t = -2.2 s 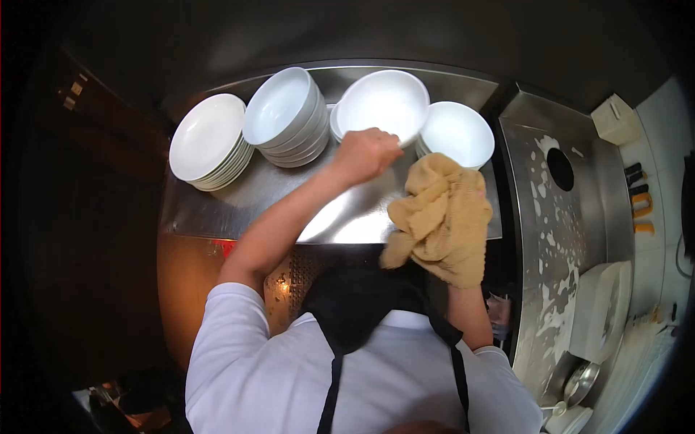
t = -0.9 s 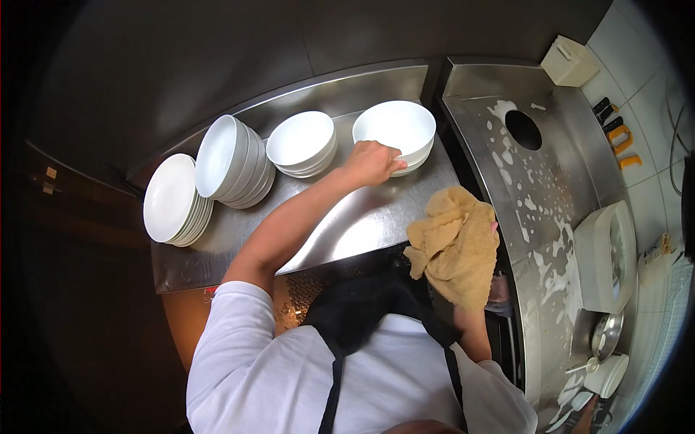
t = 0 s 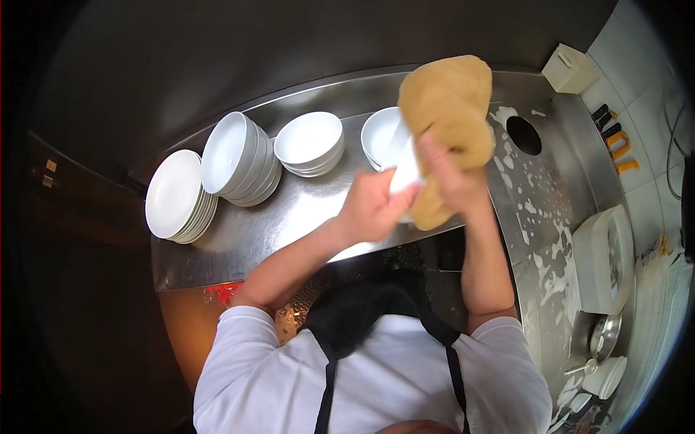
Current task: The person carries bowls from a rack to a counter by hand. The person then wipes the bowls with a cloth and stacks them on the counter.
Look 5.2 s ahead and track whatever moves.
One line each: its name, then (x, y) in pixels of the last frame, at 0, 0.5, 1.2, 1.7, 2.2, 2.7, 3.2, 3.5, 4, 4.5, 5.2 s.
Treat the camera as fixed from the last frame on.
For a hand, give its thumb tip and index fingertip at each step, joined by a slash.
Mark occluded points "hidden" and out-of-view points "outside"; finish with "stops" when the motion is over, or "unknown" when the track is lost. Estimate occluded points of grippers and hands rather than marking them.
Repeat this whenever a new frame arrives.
tan cloth: (447, 119) (393, 273) (308, 214) (335, 219) (341, 214) (342, 215) (342, 214) (341, 215) (340, 214) (344, 218) (316, 222)
white bowl: (406, 174) (354, 204) (329, 247) (335, 216) (358, 217) (350, 208) (352, 208) (351, 208) (347, 208) (343, 208) (335, 215)
left hand: (417, 190)/(416, 188) (380, 262)/(367, 257) (314, 265)/(320, 250) (322, 263)/(320, 255) (330, 264)/(325, 253) (324, 259)/(319, 247) (325, 261)/(321, 248) (327, 263)/(321, 249) (328, 264)/(320, 250) (325, 254)/(317, 249) (335, 260)/(296, 223)
right hand: (433, 138)/(424, 122) (426, 204)/(395, 196) (327, 247)/(309, 222) (321, 273)/(337, 262) (326, 254)/(333, 250) (327, 253)/(334, 248) (327, 251)/(332, 247) (328, 253)/(334, 248) (328, 254)/(334, 248) (327, 238)/(336, 228) (314, 206)/(310, 213)

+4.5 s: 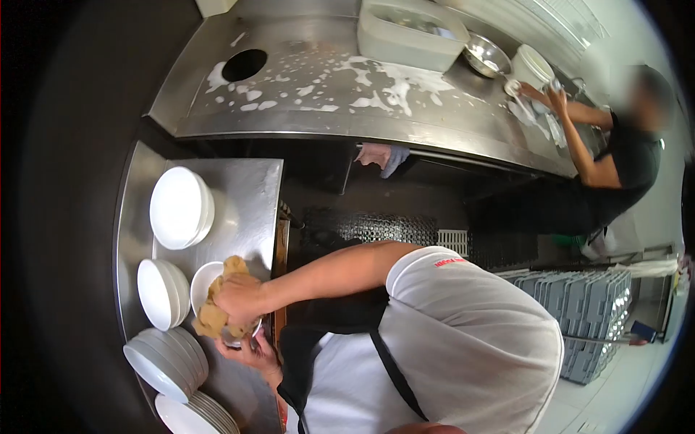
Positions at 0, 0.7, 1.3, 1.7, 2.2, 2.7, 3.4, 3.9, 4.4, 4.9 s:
tan cloth: (223, 298) (221, 325) (210, 322) (198, 309) (223, 195) (173, 233) (226, 217) (247, 207) (263, 186) (280, 181)
white bowl: (214, 296) (225, 297) (222, 293) (239, 321) (226, 303) (202, 300) (135, 295) (144, 295) stops
left hand: (255, 328)/(248, 332) (263, 320)/(222, 341) (258, 319)/(230, 335) (263, 325)/(215, 350) (260, 332)/(253, 336) (257, 318)/(244, 317) (165, 292)/(160, 295) (165, 290)/(158, 294) (205, 223)/(203, 229) (199, 214)/(195, 222)
right hand: (236, 323)/(232, 309) (205, 322)/(214, 326) (244, 337)/(232, 330) (187, 274)/(182, 282) (256, 172)/(232, 163) (187, 240)/(177, 256) (219, 154)/(186, 178) (245, 146)/(213, 165) (273, 127)/(239, 138) (290, 127)/(259, 137)

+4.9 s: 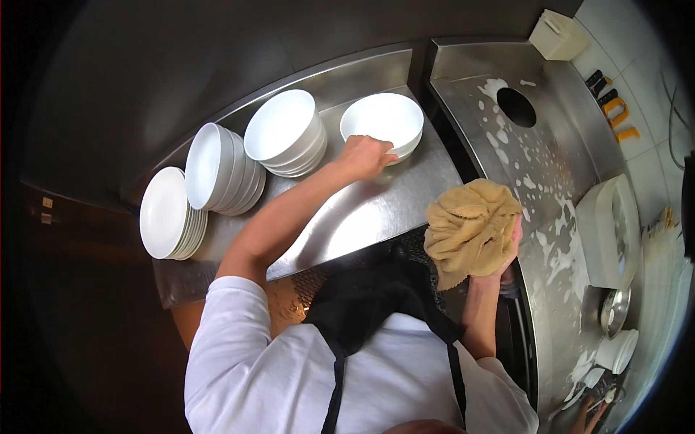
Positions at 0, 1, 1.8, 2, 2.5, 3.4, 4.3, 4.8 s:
tan cloth: (471, 230) (490, 247) (517, 197) (467, 145) (365, 253) (385, 242) (309, 199) (313, 213)
white bowl: (382, 124) (505, 122) (497, 158) (438, 200) (317, 197) (305, 212) (316, 230) (306, 220)
left hand: (397, 157)/(384, 155) (502, 130)/(491, 128) (500, 182)/(497, 174) (447, 232)/(441, 231) (342, 252)/(337, 242) (322, 259)/(313, 256) (305, 265)/(295, 257) (312, 263)/(296, 251)
right hand: (520, 217)/(499, 192) (535, 245)/(522, 222) (465, 214)/(487, 192) (469, 176)/(468, 150) (363, 230)/(348, 212) (396, 202)/(380, 199) (334, 216)/(326, 203) (307, 220)/(306, 212)

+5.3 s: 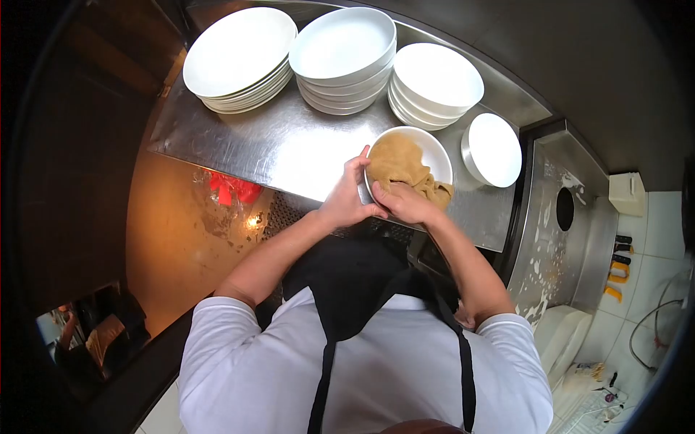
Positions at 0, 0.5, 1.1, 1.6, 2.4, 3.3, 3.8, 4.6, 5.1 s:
tan cloth: (404, 168) (408, 184) (385, 172) (547, 215) (548, 166) (529, 243) (538, 270) (514, 351) (576, 259)
white bowl: (408, 170) (405, 172) (410, 170) (411, 174) (491, 209) (446, 67) stops
white bowl: (492, 150) (492, 150) (492, 150) (492, 150) (492, 150) (492, 150) (494, 150) (589, 240) (535, 264)
left hand: (389, 213)/(370, 158) (387, 219)/(380, 159) (390, 221)/(371, 153) (383, 218)/(382, 200) (463, 279)/(469, 269) (455, 108)/(454, 90) (467, 172)/(471, 167) (608, 237)/(604, 233) (536, 284)/(543, 273)
right hand: (372, 186)/(368, 189) (426, 151)/(438, 131) (363, 189)/(379, 164) (579, 243)/(572, 198) (548, 203)/(509, 165) (548, 266)/(544, 234) (553, 295)/(553, 266) (514, 375)/(522, 354) (584, 262)/(579, 243)

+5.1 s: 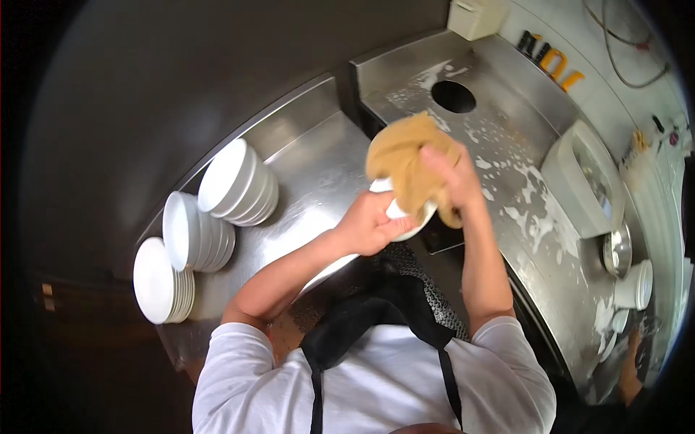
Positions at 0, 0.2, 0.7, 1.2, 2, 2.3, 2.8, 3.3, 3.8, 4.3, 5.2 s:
tan cloth: (413, 163) (389, 134) (367, 176) (326, 165) (350, 164) (276, 221) (291, 243) (277, 247) (263, 248) (305, 201) (311, 207)
white bowl: (400, 208) (367, 189) (298, 197) (336, 248) (315, 236) (296, 255) (288, 258) (279, 258) (281, 252) (283, 252) (318, 257)
left hand: (413, 225)/(416, 205) (374, 230)/(374, 215) (299, 229)/(300, 203) (348, 306)/(341, 293) (317, 280)/(317, 277) (278, 285)/(279, 280) (291, 295)/(281, 288) (285, 289)/(272, 279) (296, 289)/(252, 264) (291, 289)/(267, 262) (335, 290)/(326, 282)
right hand: (426, 151)/(416, 139) (412, 147)/(388, 138) (363, 187)/(344, 177) (345, 155)/(321, 153) (353, 162)/(359, 143) (293, 248)/(277, 216) (310, 253)/(291, 246) (283, 255)/(280, 245) (269, 282)/(263, 262) (324, 190)/(315, 183) (334, 212)/(329, 194)

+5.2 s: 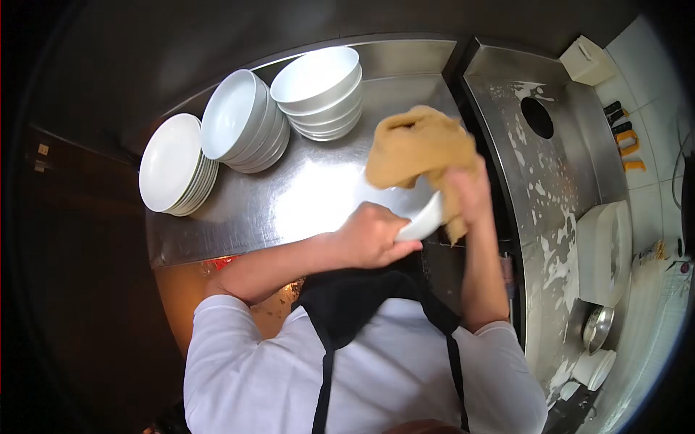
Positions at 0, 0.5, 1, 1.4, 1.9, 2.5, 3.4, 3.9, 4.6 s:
tan cloth: (421, 152) (404, 218) (460, 165) (426, 134) (310, 133) (362, 84) (225, 218) (273, 180) (265, 199)
white bowl: (407, 206) (408, 120) (306, 52) (313, 69) stops
left hand: (414, 248)/(405, 235) (400, 197)/(408, 190) (334, 88)/(320, 83) (333, 84)/(316, 91) (315, 94)/(307, 98) (308, 114)/(308, 97) (223, 231)/(217, 212) (279, 195)/(271, 172) (258, 206)/(249, 203)
right hand: (449, 169)/(441, 148) (436, 146)/(413, 135) (493, 164)/(471, 144) (385, 156)/(399, 136) (318, 156)/(310, 152) (350, 99)/(357, 88) (267, 200)/(267, 175) (294, 155)/(310, 115) (298, 102)/(319, 92)

